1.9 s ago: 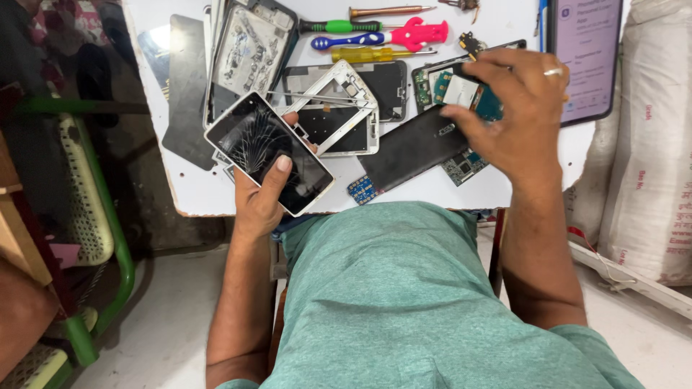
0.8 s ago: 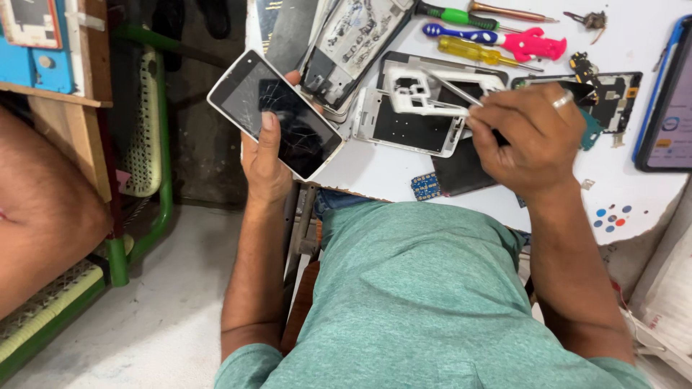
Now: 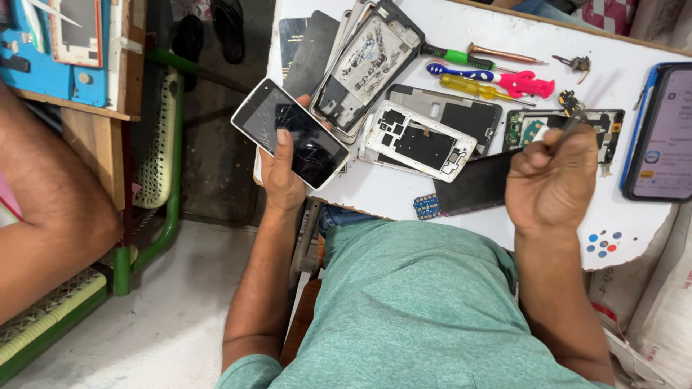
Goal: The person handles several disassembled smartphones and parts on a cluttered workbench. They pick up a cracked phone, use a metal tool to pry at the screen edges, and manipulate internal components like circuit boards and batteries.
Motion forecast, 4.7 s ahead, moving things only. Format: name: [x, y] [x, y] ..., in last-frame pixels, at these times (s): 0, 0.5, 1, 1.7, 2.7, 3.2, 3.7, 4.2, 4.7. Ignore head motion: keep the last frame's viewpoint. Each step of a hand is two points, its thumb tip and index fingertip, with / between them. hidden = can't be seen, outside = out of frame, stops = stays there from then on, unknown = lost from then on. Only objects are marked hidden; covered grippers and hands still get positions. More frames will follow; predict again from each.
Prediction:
white phone with cracked screen: [290, 133] [260, 126] [274, 129] [276, 129] [278, 133] [295, 137] [374, 168] [403, 169] [377, 167]
metal tweezers: [567, 132] [439, 165] [473, 178] [461, 145] hidden hidden [503, 210] [496, 255] [660, 285]
stack of white and black phone frames: [424, 138] [420, 141] [440, 133] [439, 124] [610, 108] [425, 158] [451, 130] stops
black phone back cover: [484, 182] [484, 182] [484, 182] [484, 182] [484, 182] [484, 182] [490, 187] [500, 196] [611, 212]
left hand: [281, 130]/[296, 100] [276, 128]/[272, 94] [297, 132]/[289, 95] [299, 129]/[290, 94] [300, 132]/[293, 98] [303, 137]/[316, 101] [393, 196]/[403, 146] [421, 195]/[434, 148] [389, 188]/[404, 143]
right hand: [581, 136]/[572, 140] [431, 173]/[442, 136] [435, 171]/[458, 116] [443, 166]/[455, 100] [580, 163]/[633, 107] [435, 191]/[429, 145] [486, 218]/[491, 169] [496, 222]/[503, 218] [608, 223]/[623, 223]

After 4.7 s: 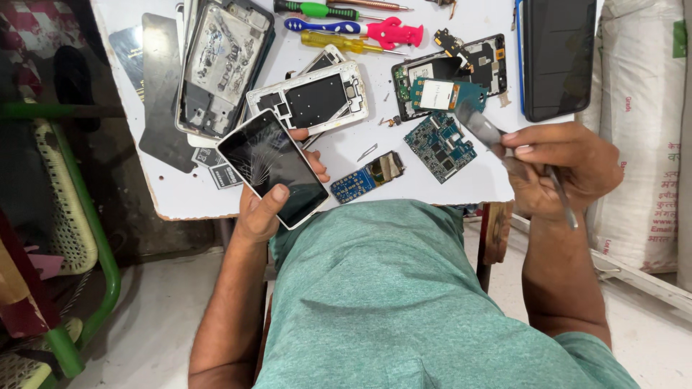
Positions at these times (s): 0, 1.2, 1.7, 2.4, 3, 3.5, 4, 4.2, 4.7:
white phone with cracked screen: [272, 169] [248, 168] [286, 167] [321, 177] [314, 172] [291, 171] [288, 169] [282, 171] [290, 167]
metal tweezers: [562, 198] [377, 182] [414, 132] [410, 152] stops
black phone back cover: [500, 143] [333, 78] stops
left hand: [285, 188]/[299, 133] [254, 196]/[273, 125] [305, 189]/[310, 132] [333, 188]/[346, 148] [318, 180]/[340, 145] [270, 186]/[322, 138] [288, 190]/[309, 132] [286, 192]/[306, 135] [277, 187]/[313, 130]
right hand: [507, 151]/[520, 147] [395, 166]/[378, 152] [425, 144]/[430, 130] [517, 97]/[568, 42] [528, 109]/[578, 72] [388, 167]/[385, 160] [374, 165]/[366, 156] [377, 159]/[368, 148] [395, 157]/[376, 135]

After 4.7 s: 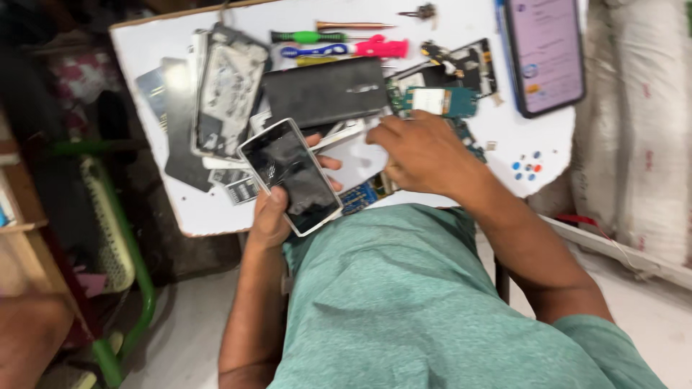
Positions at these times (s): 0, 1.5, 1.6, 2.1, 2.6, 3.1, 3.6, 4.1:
white phone with cracked screen: [290, 176] [313, 174] [315, 174] [338, 192] [339, 193] [354, 191] stops
small thin metal blade: hidden [412, 215] [413, 218] [410, 214] [413, 192] [365, 154] [365, 153] [366, 159]
left hand: [276, 195]/[312, 141] [251, 160]/[300, 104] [240, 163]/[289, 103] [279, 158]/[334, 141] [289, 153]/[347, 136] [305, 160]/[350, 135] [308, 164]/[354, 144] [311, 168]/[355, 149]
right hand: [394, 159]/[373, 140] [421, 229]/[404, 212] [421, 230]/[403, 215] [419, 216]/[412, 209] [419, 193]/[412, 183] [374, 161]/[372, 149] [374, 157]/[372, 148] [374, 162]/[372, 157]

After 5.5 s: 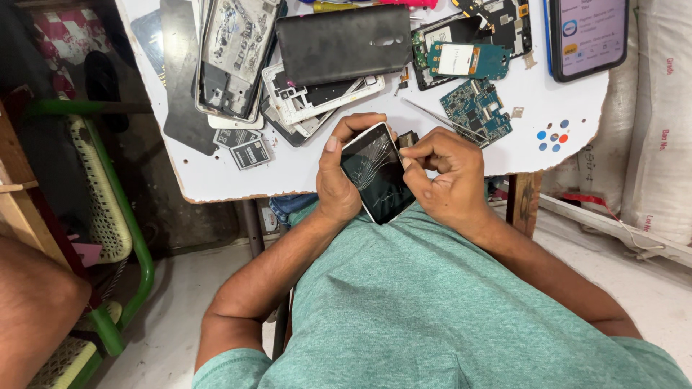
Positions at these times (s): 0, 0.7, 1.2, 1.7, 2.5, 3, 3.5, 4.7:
white phone with cracked screen: [377, 173] [378, 174] [375, 174] [373, 173] [372, 173] [368, 160] [363, 166] [382, 152]
small thin metal blade: [401, 156] [405, 163] [404, 170] [405, 174] [409, 181] [416, 174] [413, 181] [420, 164]
left hand: [333, 136]/[380, 123] [335, 138]/[382, 127] [330, 137]/[379, 125] [328, 135]/[377, 125] [325, 133]/[375, 127] [314, 121]/[364, 104] [307, 126]/[348, 120] [312, 118]/[378, 88]
right hand: [407, 160]/[404, 158] [412, 168]/[408, 166] [412, 174]/[408, 173] [413, 178]/[410, 178] [416, 187]/[411, 186] [418, 182]/[418, 167] [411, 189]/[420, 186] [421, 169]/[423, 159]

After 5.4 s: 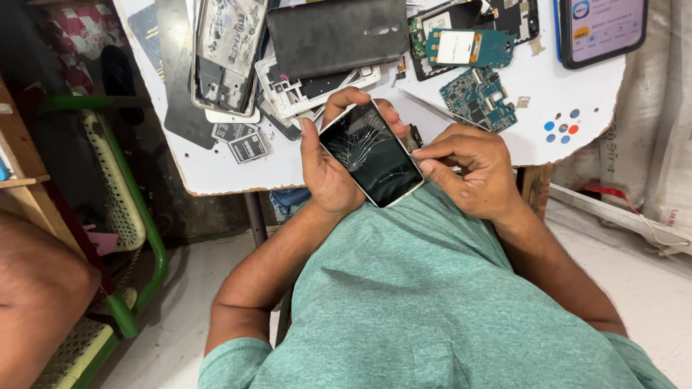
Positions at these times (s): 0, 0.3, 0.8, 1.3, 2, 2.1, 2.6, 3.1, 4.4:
white phone with cracked screen: [371, 152] [372, 153] [370, 151] [368, 150] [368, 149] [369, 151] [353, 131] [349, 127] [414, 155]
small thin metal blade: [416, 159] [415, 163] [417, 168] [417, 171] [422, 175] [420, 177] [420, 152] hidden hidden
left hand: [300, 118]/[363, 108] [306, 117]/[367, 112] [305, 113]/[365, 108] [303, 111]/[359, 105] [304, 110]/[360, 104] [305, 110]/[361, 104] [263, 104]/[320, 77] [257, 106]/[300, 61] [428, 164]/[409, 69]
right hand: [422, 164]/[419, 155] [424, 168]/[418, 159] [426, 173]/[420, 165] [425, 175]/[419, 167] [429, 180]/[423, 176] [429, 180]/[422, 176] [426, 160]/[424, 136] [413, 150]/[416, 145] [464, 120]/[470, 78]

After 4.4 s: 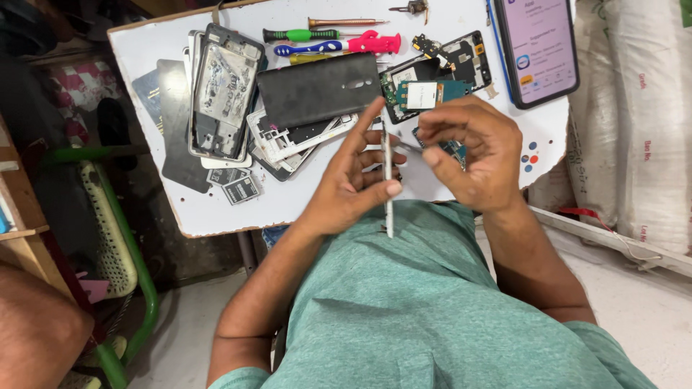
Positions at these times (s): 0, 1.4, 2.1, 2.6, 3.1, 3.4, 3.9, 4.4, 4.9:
white phone with cracked screen: [388, 182] [374, 163] [377, 160] [378, 162] [379, 160] [380, 158] [380, 156] [378, 154] [372, 151]
small thin metal blade: hidden [384, 207] [378, 194] [377, 194] [378, 190] [379, 187] [381, 188] [383, 192] [386, 194]
left hand: [400, 189]/[378, 107] [397, 193]/[340, 142] [392, 181]/[346, 137] [388, 180]/[353, 135] [392, 179]/[357, 133] [395, 179]/[356, 133] [395, 180]/[356, 134] [400, 180]/[355, 139] [402, 178]/[354, 140]
right hand: [426, 149]/[428, 114] [381, 221]/[390, 207] [380, 197]/[385, 190] [377, 196]/[388, 191] [375, 192]/[385, 189] [378, 190]/[386, 188] [380, 188]/[389, 191] [379, 196]/[388, 194] [384, 197]/[392, 195]

